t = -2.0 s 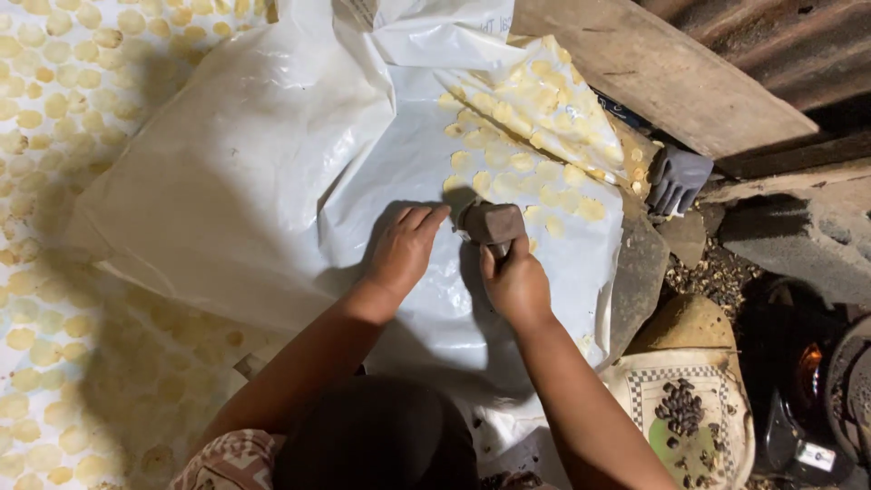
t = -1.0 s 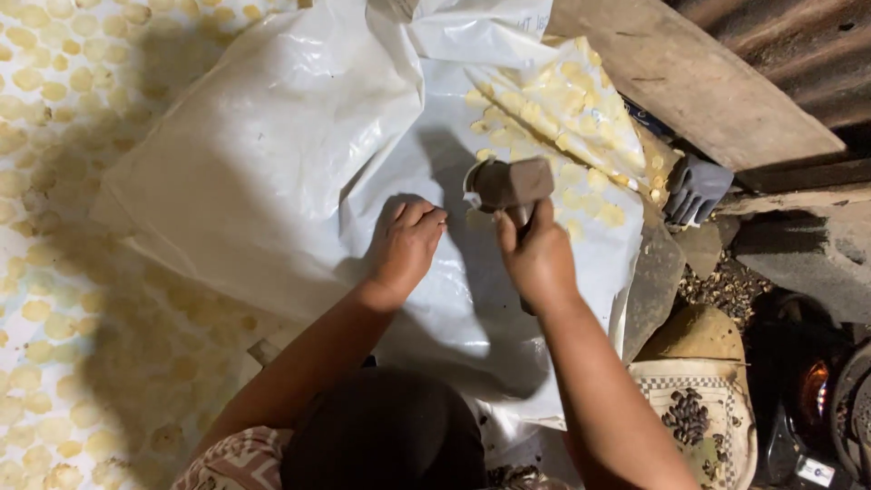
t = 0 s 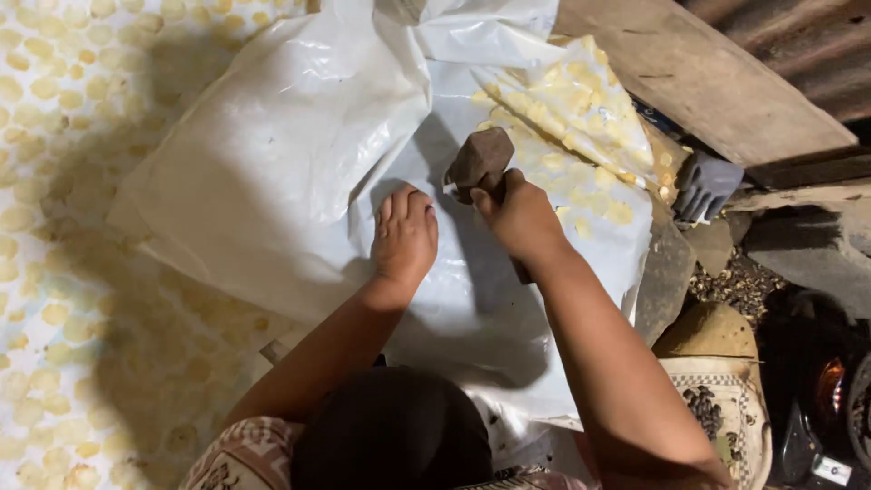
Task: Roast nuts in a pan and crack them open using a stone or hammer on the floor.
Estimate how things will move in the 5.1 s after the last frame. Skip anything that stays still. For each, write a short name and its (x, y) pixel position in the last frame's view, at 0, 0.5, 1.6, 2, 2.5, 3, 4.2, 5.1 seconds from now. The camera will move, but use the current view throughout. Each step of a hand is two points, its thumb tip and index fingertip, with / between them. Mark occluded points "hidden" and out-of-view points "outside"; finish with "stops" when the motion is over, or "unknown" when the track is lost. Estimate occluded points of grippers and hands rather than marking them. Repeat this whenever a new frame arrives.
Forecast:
hammer with brown handle: (487, 174) (544, 281) (588, 302) (594, 300) (597, 300) (595, 303) (688, 266) (648, 250)
left hand: (434, 213)/(431, 202) (417, 196)/(419, 193) (380, 215)/(381, 196) (350, 197)/(354, 196) (355, 210)/(354, 205) (372, 181)/(380, 181) (570, 241)/(583, 237) (564, 235)/(574, 224)
right hand: (478, 196)/(506, 192) (525, 290)/(553, 288) (569, 309)/(604, 299) (574, 306)/(603, 301) (577, 308)/(609, 301) (584, 314)/(621, 304) (663, 275)/(674, 289) (636, 265)/(661, 269)

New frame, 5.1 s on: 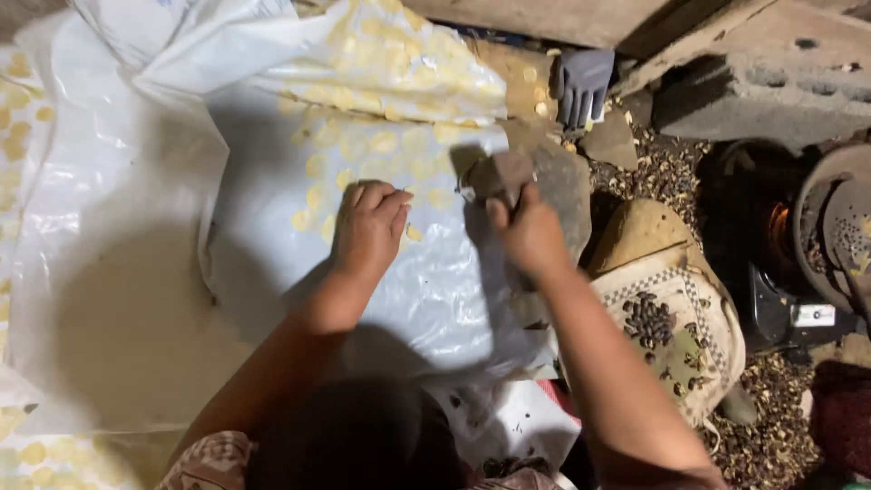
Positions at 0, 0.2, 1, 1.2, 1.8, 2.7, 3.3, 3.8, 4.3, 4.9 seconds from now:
hammer with brown handle: (501, 186) (522, 174) (486, 228) (487, 229) (462, 250) (480, 252) (446, 233) (495, 289) (611, 259) (551, 220)
left hand: (407, 216)/(408, 202) (407, 216)/(402, 207) (411, 214)/(412, 198) (392, 216)/(393, 204) (404, 223)/(411, 199) (380, 215)/(380, 205) (389, 222)/(390, 208) (378, 211)/(386, 203) (478, 229)/(492, 194) (404, 240)/(388, 201)
right hand: (494, 208)/(525, 198) (500, 205)/(525, 205) (478, 250)/(511, 240) (480, 252)/(506, 231) (466, 268)/(491, 255) (471, 273)/(500, 254) (451, 255)/(479, 240) (488, 307)/(515, 288) (565, 268)/(575, 267) (530, 241)/(552, 238)

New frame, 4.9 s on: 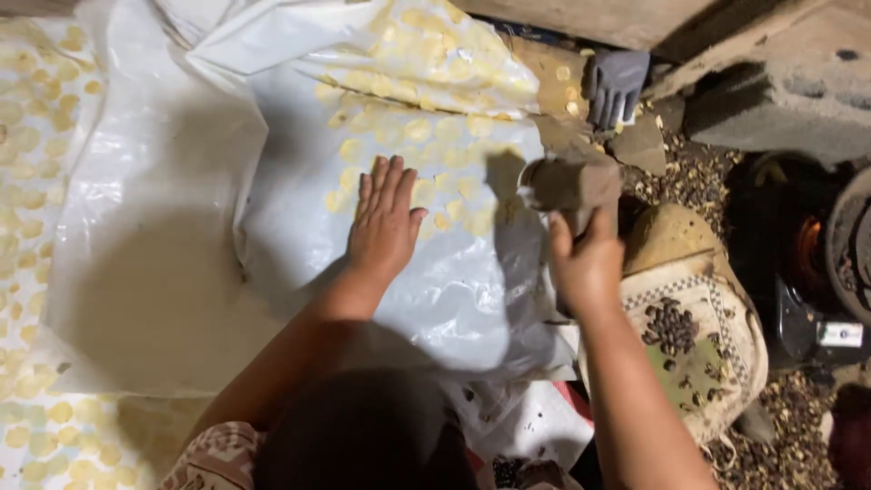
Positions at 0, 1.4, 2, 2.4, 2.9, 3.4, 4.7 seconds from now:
hammer with brown handle: (574, 195) (531, 234) (531, 234) (528, 208) (593, 124) (591, 236) (541, 202)
left hand: (424, 212)/(410, 171) (243, 274)/(239, 266) (443, 250)/(453, 250) (456, 189)/(466, 185) (501, 139)/(511, 133) (504, 196)/(518, 188) (464, 193)/(466, 210)
right hand: (551, 216)/(574, 215) (528, 469)/(531, 472) (465, 297)/(488, 286) (516, 229)/(541, 216) (568, 138)/(588, 137) (576, 251)/(595, 240) (521, 222)/(554, 214)

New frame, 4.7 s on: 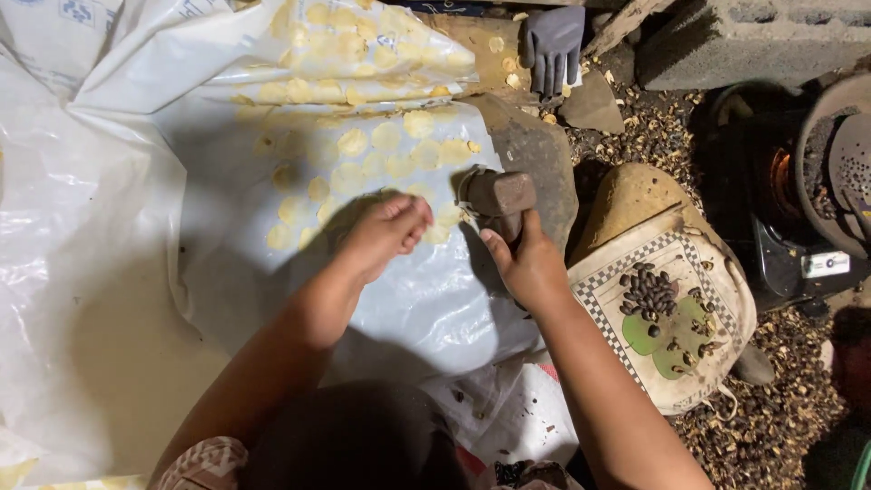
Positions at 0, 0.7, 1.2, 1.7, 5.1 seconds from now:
hammer with brown handle: (504, 206) (503, 198) (532, 208) (623, 249) (585, 264)
slotted metal skimmer with wooden handle: (853, 207) (853, 207) (853, 207) (853, 207) outside
left hand: (424, 212)/(429, 228) (470, 367)/(464, 363) (433, 228)/(444, 218) (488, 224)/(486, 218) unknown
right hand: (487, 232)/(519, 215) (494, 221)/(522, 212) (515, 223)/(544, 208) (584, 261)/(578, 262) outside

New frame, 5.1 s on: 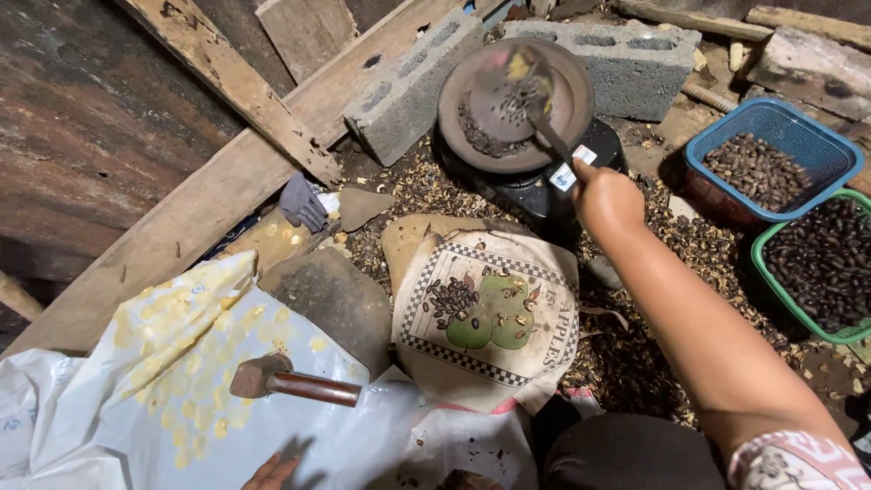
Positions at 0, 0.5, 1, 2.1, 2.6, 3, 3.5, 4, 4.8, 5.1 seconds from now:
small round grey stone: (604, 271) (604, 271) (604, 271) (604, 271) (604, 271) (604, 271) (579, 279) (535, 267) (461, 300) (451, 291)
handful of dark roasted nuts: (453, 298) (453, 298) (453, 298) (453, 298) (453, 298) (449, 300) (443, 302) (431, 300) stops
right hand: (578, 187)/(573, 162) (613, 182)/(609, 197) (612, 192)/(598, 197) (602, 204)/(612, 209) (493, 280)/(492, 264) (570, 272)/(576, 245) (572, 280)/(600, 262) (536, 278)/(533, 242) (459, 316)/(454, 287) (450, 301)/(450, 269)

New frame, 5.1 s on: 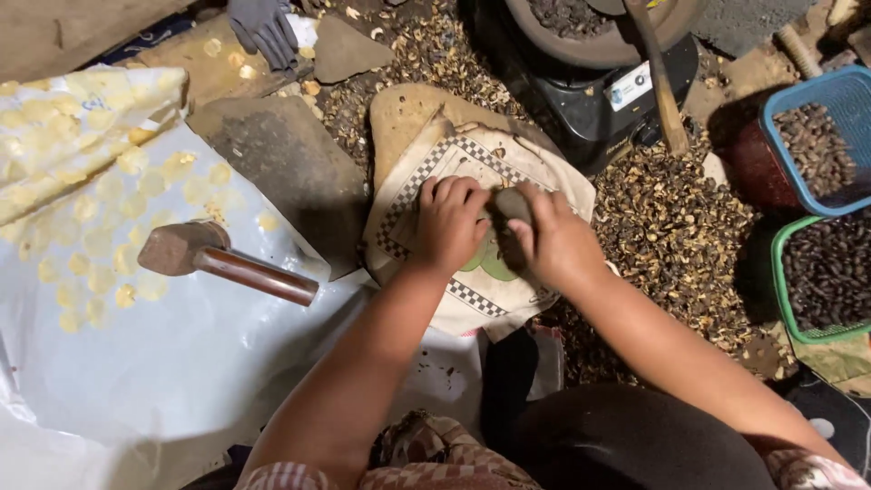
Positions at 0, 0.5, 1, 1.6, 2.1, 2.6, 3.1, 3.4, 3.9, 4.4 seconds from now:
small round grey stone: (512, 207) (514, 207) (506, 204) (518, 211) (521, 192) (501, 206) (496, 207) (515, 191) (510, 217) (507, 194)
right hand: (515, 220)/(527, 182) (518, 219)/(530, 187) (516, 222)/(502, 189) (519, 244)/(511, 205) (519, 203)/(532, 168) (516, 230)/(504, 195) (508, 229)/(493, 195) (516, 206)/(528, 174) (519, 241)/(497, 207) (510, 221)/(513, 181)

